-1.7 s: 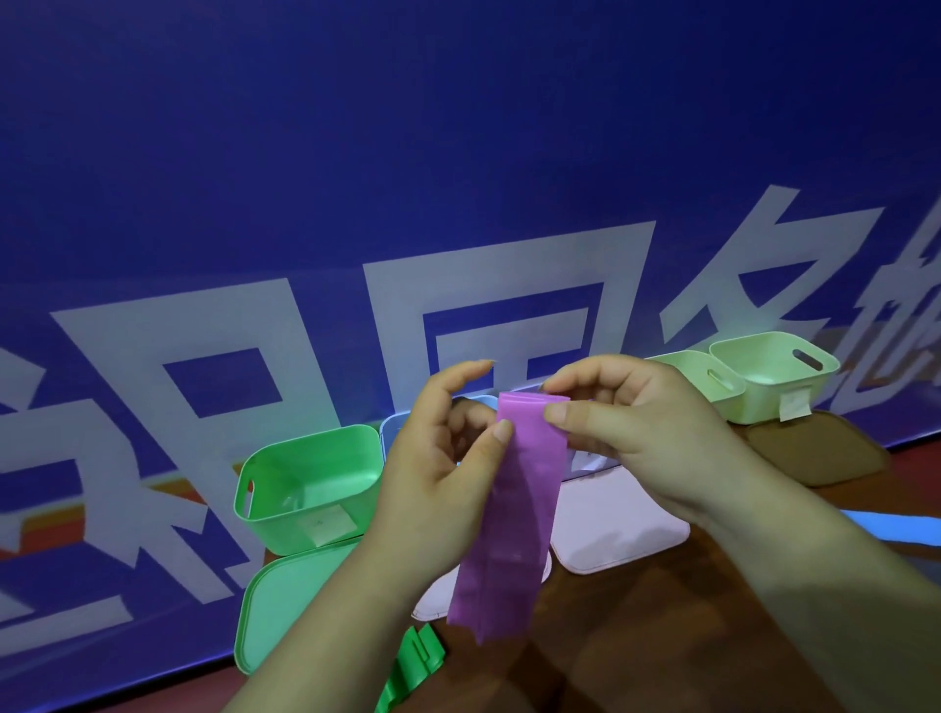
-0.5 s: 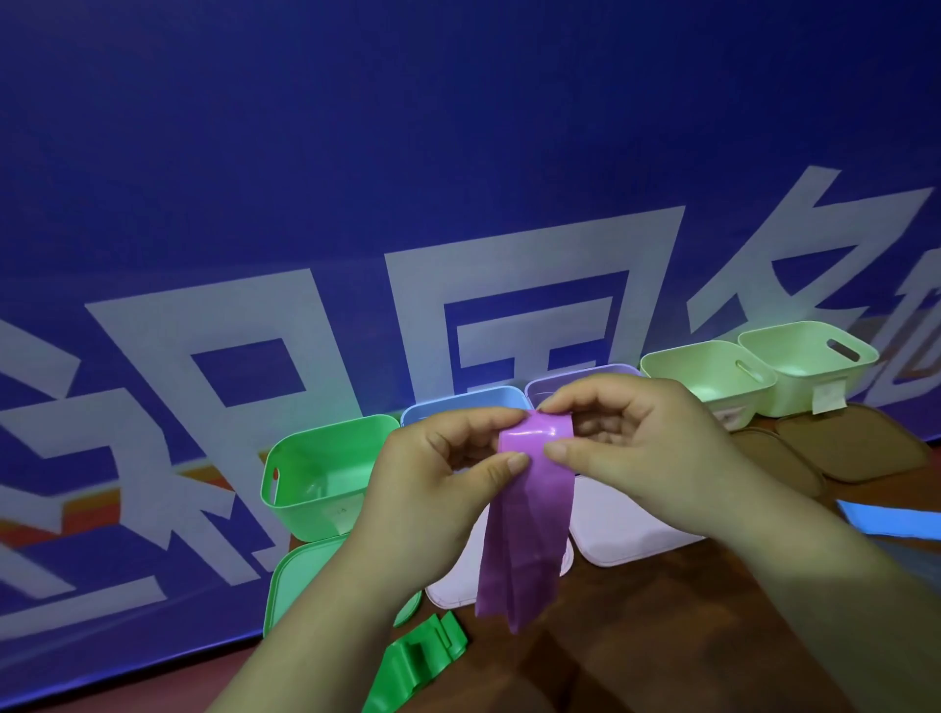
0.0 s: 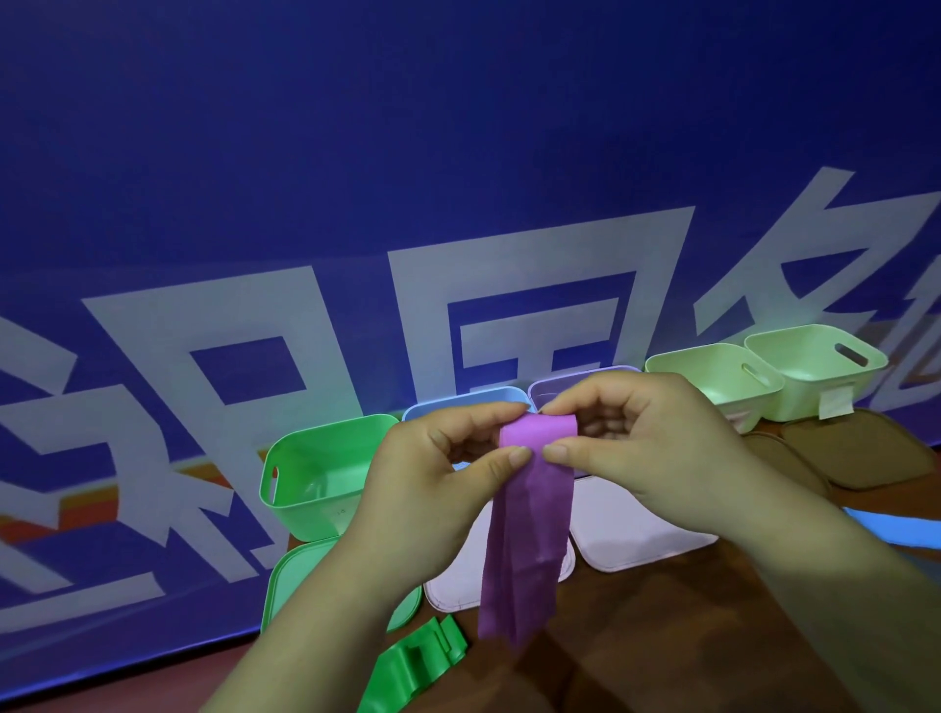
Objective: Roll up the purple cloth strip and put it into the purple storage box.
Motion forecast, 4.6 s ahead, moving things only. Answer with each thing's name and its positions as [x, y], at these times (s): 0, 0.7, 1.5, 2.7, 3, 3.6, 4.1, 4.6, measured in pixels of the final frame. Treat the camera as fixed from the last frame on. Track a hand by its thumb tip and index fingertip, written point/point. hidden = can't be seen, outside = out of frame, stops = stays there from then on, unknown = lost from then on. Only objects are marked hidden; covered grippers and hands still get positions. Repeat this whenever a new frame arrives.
purple cloth strips: [529, 526] [534, 528] [531, 520] [558, 503] [571, 525] [600, 552] [662, 574] [806, 500]
left hand: [524, 452]/[528, 405] [513, 445]/[521, 416] [515, 434]/[519, 404] [567, 443]/[567, 386] [578, 452]/[563, 368] [589, 474]/[571, 429] [669, 488]/[638, 460] [795, 447]/[771, 389]
right hand: [547, 454]/[543, 416] [540, 436]/[535, 418] [545, 457]/[541, 410] [586, 408]/[575, 390] [593, 413]/[587, 409] [614, 481]/[605, 421] [676, 527]/[673, 453] [811, 439]/[792, 389]

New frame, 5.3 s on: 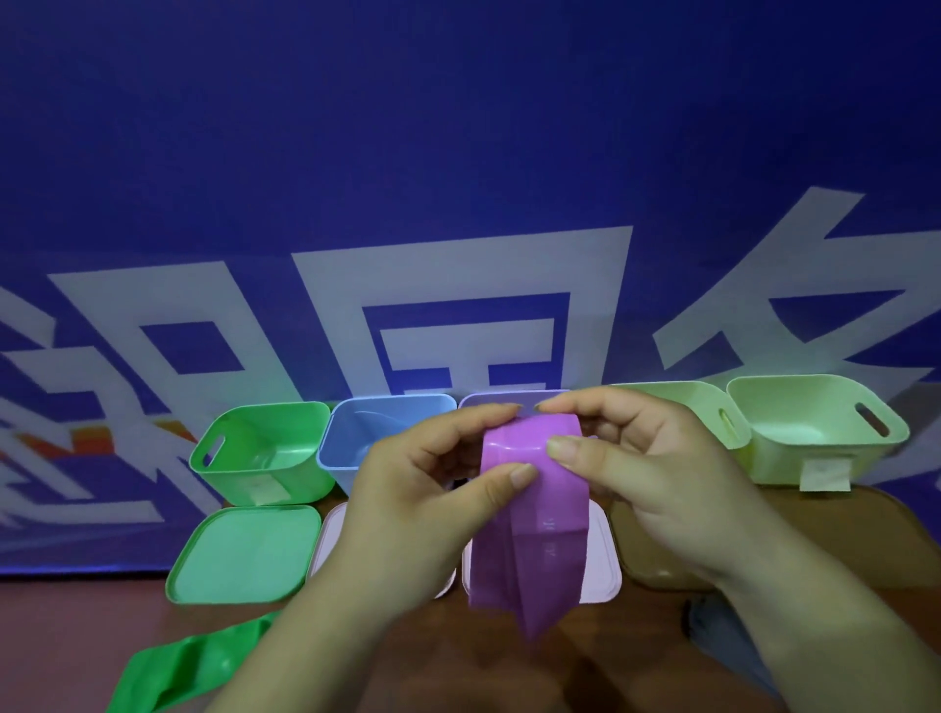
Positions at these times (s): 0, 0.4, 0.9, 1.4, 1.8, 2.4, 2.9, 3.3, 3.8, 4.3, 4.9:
purple cloth strips: [535, 517] [541, 478] [560, 477] [550, 478] [551, 470] [552, 466] [557, 468] [562, 475] stops
left hand: [534, 476]/[519, 407] [524, 437]/[518, 389] [554, 427]/[543, 385] [545, 442]/[537, 383] [546, 442]/[537, 384] [544, 427]/[537, 382] [547, 426]/[542, 383] [554, 443]/[540, 381] [553, 454]/[545, 400] [548, 449]/[542, 397] [558, 454]/[547, 394]
right hand: [542, 456]/[536, 413] [553, 457]/[546, 393] [576, 436]/[570, 391] [566, 425]/[556, 391] [565, 414]/[553, 397] [571, 445]/[563, 387] [572, 442]/[568, 387] [581, 430]/[569, 382] [573, 437]/[559, 394] [577, 452]/[565, 387] [580, 447]/[572, 395]

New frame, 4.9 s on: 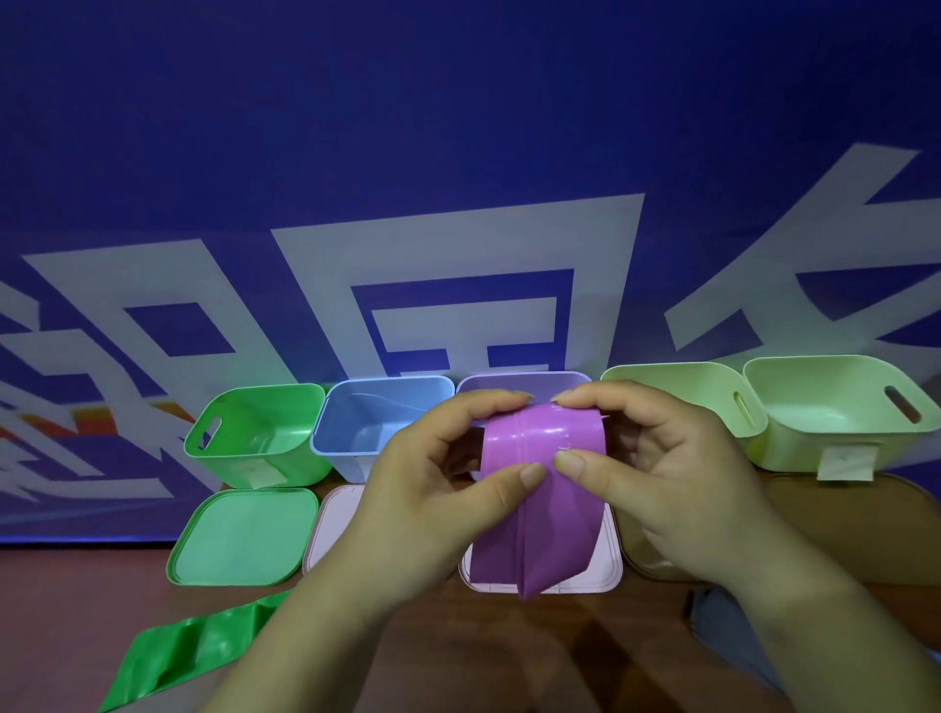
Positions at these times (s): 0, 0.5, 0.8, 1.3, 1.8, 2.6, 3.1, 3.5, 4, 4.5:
purple cloth strips: [544, 497] [545, 489] [539, 490] [533, 487] [539, 492] [540, 481] [529, 482] [532, 475] [533, 475] [529, 461]
left hand: [540, 469]/[531, 398] [536, 475]/[529, 410] [529, 465]/[522, 407] [517, 445]/[520, 379] [534, 470]/[522, 377] [535, 474]/[526, 404] [525, 455]/[519, 402] [528, 466]/[518, 382] [529, 477]/[525, 414] [526, 453]/[517, 408]
right hand: [565, 462]/[559, 400] [557, 451]/[549, 402] [564, 467]/[556, 388] [557, 463]/[551, 399] [560, 456]/[557, 402] [563, 437]/[556, 396] [560, 478]/[549, 405] [568, 469]/[556, 398] [558, 445]/[553, 412] [555, 459]/[547, 399]

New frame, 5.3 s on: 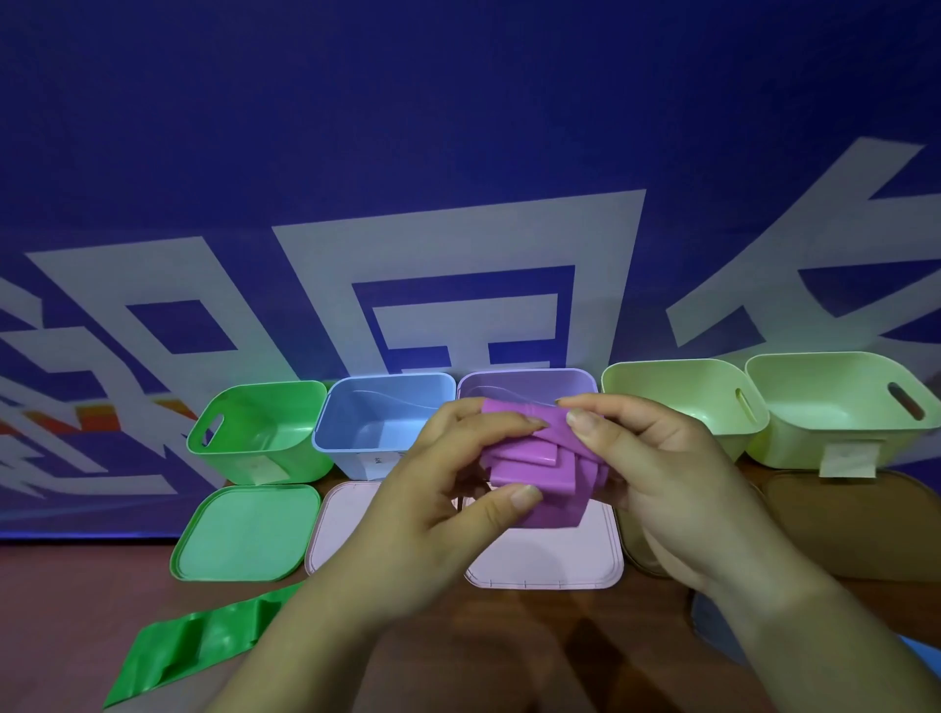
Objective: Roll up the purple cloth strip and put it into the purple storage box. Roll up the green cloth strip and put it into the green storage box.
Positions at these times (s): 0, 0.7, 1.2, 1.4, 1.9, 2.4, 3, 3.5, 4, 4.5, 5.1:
purple cloth strips: [541, 462] [528, 454] [513, 445] [498, 423] [536, 443] [536, 430] [528, 427] stops
green cloth strips: [207, 637] [207, 637] [207, 637] [207, 637] [207, 637] [207, 637] [207, 637] [207, 637] [220, 634] [240, 633] [205, 611]
left hand: [532, 483]/[541, 422] [518, 454]/[513, 404] [504, 437]/[503, 402] [497, 415]/[499, 387] [538, 444]/[542, 430] [533, 424]/[535, 394] [338, 613]/[324, 561] [184, 678]/[183, 628] [208, 635]/[230, 585] [225, 635]/[249, 619] [203, 591]/[213, 576]
right hand: [583, 423]/[559, 405] [555, 436]/[545, 404] [529, 421]/[521, 400] [545, 425]/[547, 407] [564, 434]/[580, 421] [563, 439]/[578, 420] [409, 554]/[414, 506] [266, 632]/[281, 592] [281, 641]/[293, 625] [287, 629]/[288, 626] [216, 613]/[208, 597]

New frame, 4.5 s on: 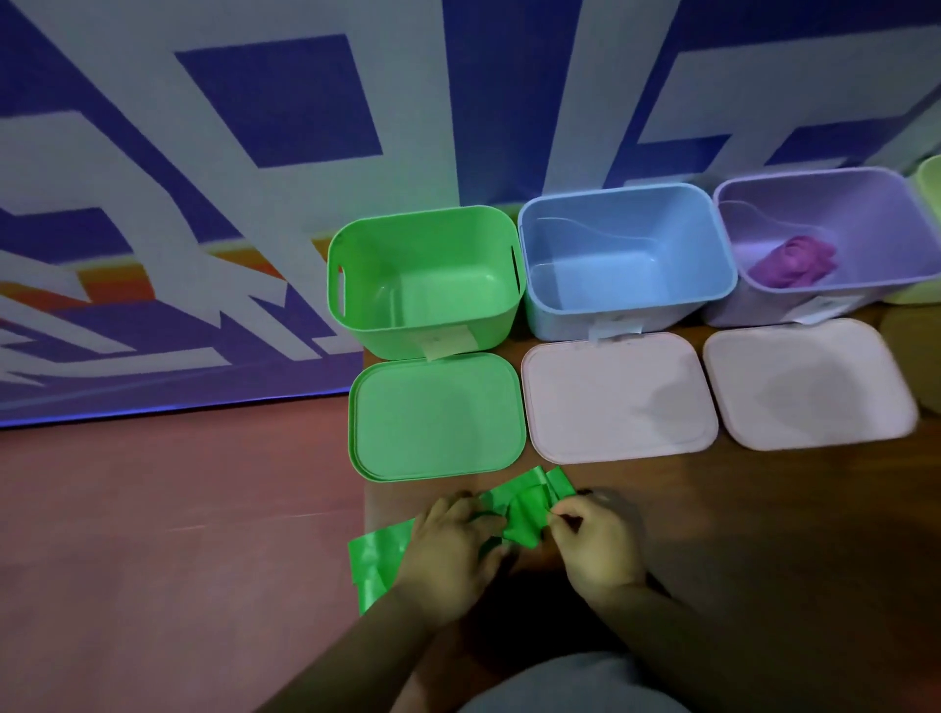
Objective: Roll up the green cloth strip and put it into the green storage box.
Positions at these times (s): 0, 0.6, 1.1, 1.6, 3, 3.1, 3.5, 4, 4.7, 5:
green cloth strips: [478, 526] [489, 531] [481, 532] [471, 536] [771, 690] [771, 684] [741, 673] [578, 594] [485, 532] [496, 532]
left hand: [510, 546]/[505, 518] [511, 520]/[517, 501] [470, 520]/[472, 514] [451, 521]/[455, 512] outside outside/[850, 710] [802, 659]/[782, 610] [584, 590]/[567, 579] [464, 532]/[461, 529] [481, 529]/[475, 531]
right hand: [552, 521]/[552, 517] [538, 541]/[539, 531] [548, 494]/[552, 485] [549, 496]/[543, 497] outside/[935, 712] outside/[935, 703] [903, 681]/[893, 698] [637, 504]/[635, 505] [564, 498]/[568, 504] [558, 497]/[562, 500]

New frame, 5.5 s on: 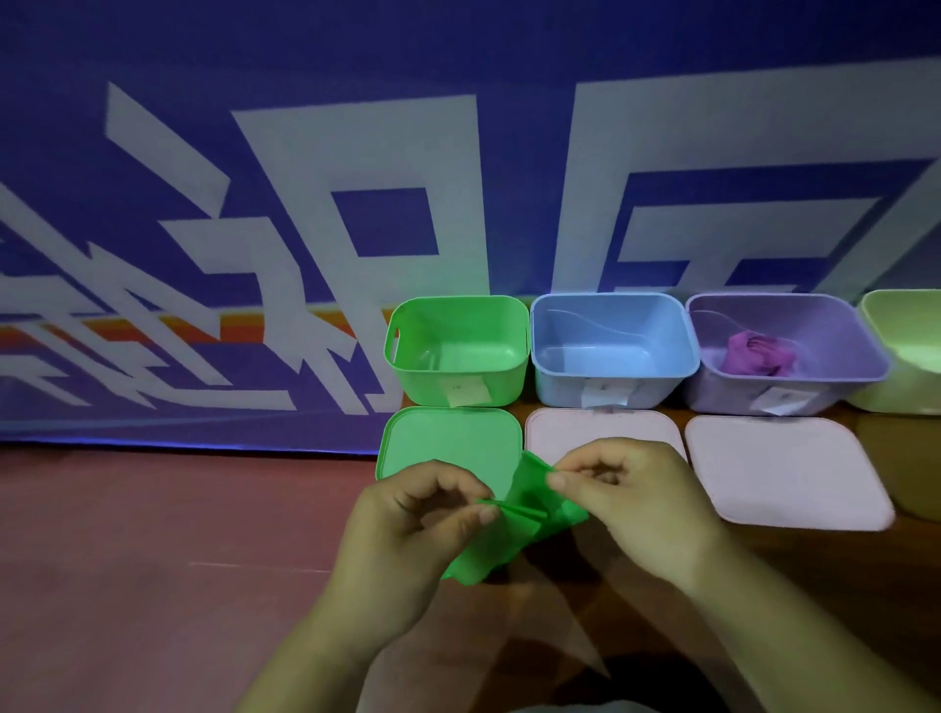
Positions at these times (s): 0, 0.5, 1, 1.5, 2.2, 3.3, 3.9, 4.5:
green cloth strips: [509, 523] [603, 565] [598, 561] [552, 535] [482, 531] [504, 508] [565, 581] [590, 572]
left hand: [489, 515]/[488, 509] [585, 532]/[557, 504] [587, 515]/[559, 485] [537, 490]/[526, 448] [457, 503]/[457, 490] [482, 509]/[482, 503] [554, 533]/[536, 514] [571, 518]/[570, 473]
right hand: [551, 478]/[554, 477] [619, 504]/[604, 499] [622, 496]/[605, 493] [581, 484]/[570, 484] [569, 510]/[567, 503] [525, 484]/[529, 471] [580, 516]/[573, 519] [608, 505]/[592, 516]

